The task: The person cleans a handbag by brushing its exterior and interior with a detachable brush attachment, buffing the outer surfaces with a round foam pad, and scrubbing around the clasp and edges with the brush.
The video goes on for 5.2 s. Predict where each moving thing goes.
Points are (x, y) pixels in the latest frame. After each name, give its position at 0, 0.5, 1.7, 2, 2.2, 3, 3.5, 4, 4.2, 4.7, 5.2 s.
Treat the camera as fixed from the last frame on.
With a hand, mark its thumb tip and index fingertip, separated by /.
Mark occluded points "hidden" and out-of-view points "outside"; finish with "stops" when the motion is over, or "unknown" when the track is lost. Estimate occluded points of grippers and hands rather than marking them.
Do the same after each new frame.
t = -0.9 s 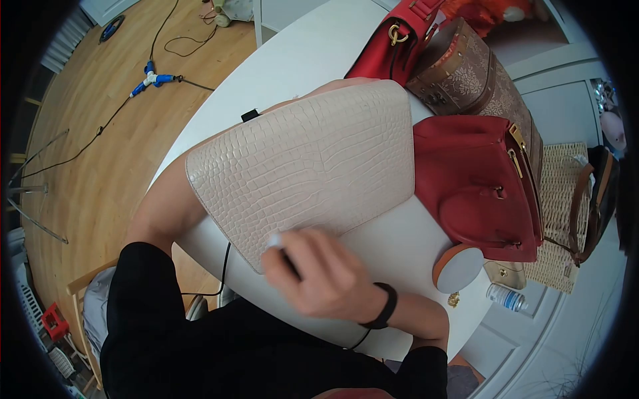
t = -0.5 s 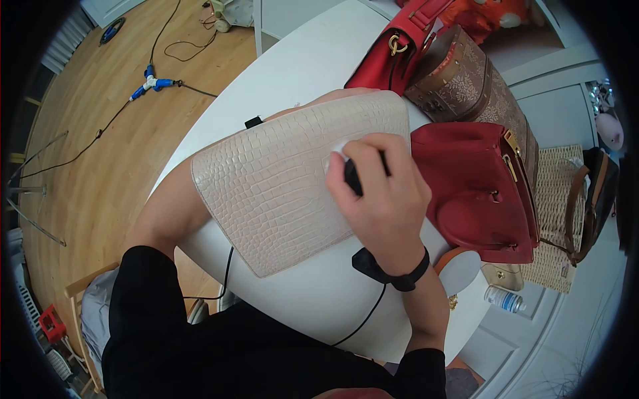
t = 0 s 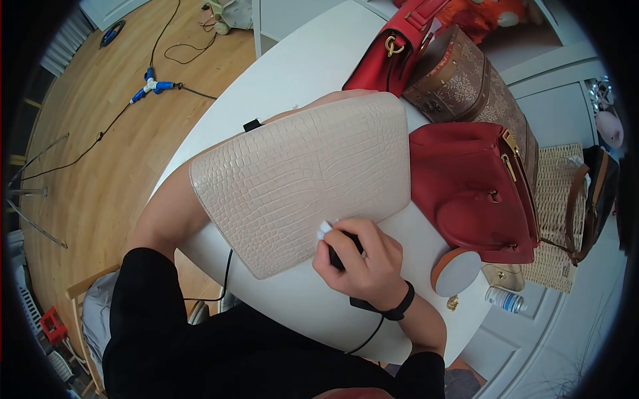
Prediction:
cream crocodile-pattern handbag: hidden (306, 186) (373, 226) (390, 216) (385, 222) (375, 202) (362, 205) (354, 209) (360, 210) (355, 210) (352, 209)
black brush attachment with white bristles: (337, 244) (368, 243) (498, 272) (479, 258) (460, 257) (315, 244) (390, 237) (426, 254) (345, 269) (428, 271) (407, 285)
right hand: (329, 239)/(332, 234) (361, 230)/(364, 229) (506, 291)/(511, 247) (454, 262)/(497, 248) (417, 260)/(472, 243) (303, 249)/(330, 241) (373, 238)/(405, 232) (400, 252)/(427, 241) (328, 269)/(357, 256) (409, 268)/(432, 261) (385, 286)/(409, 272)

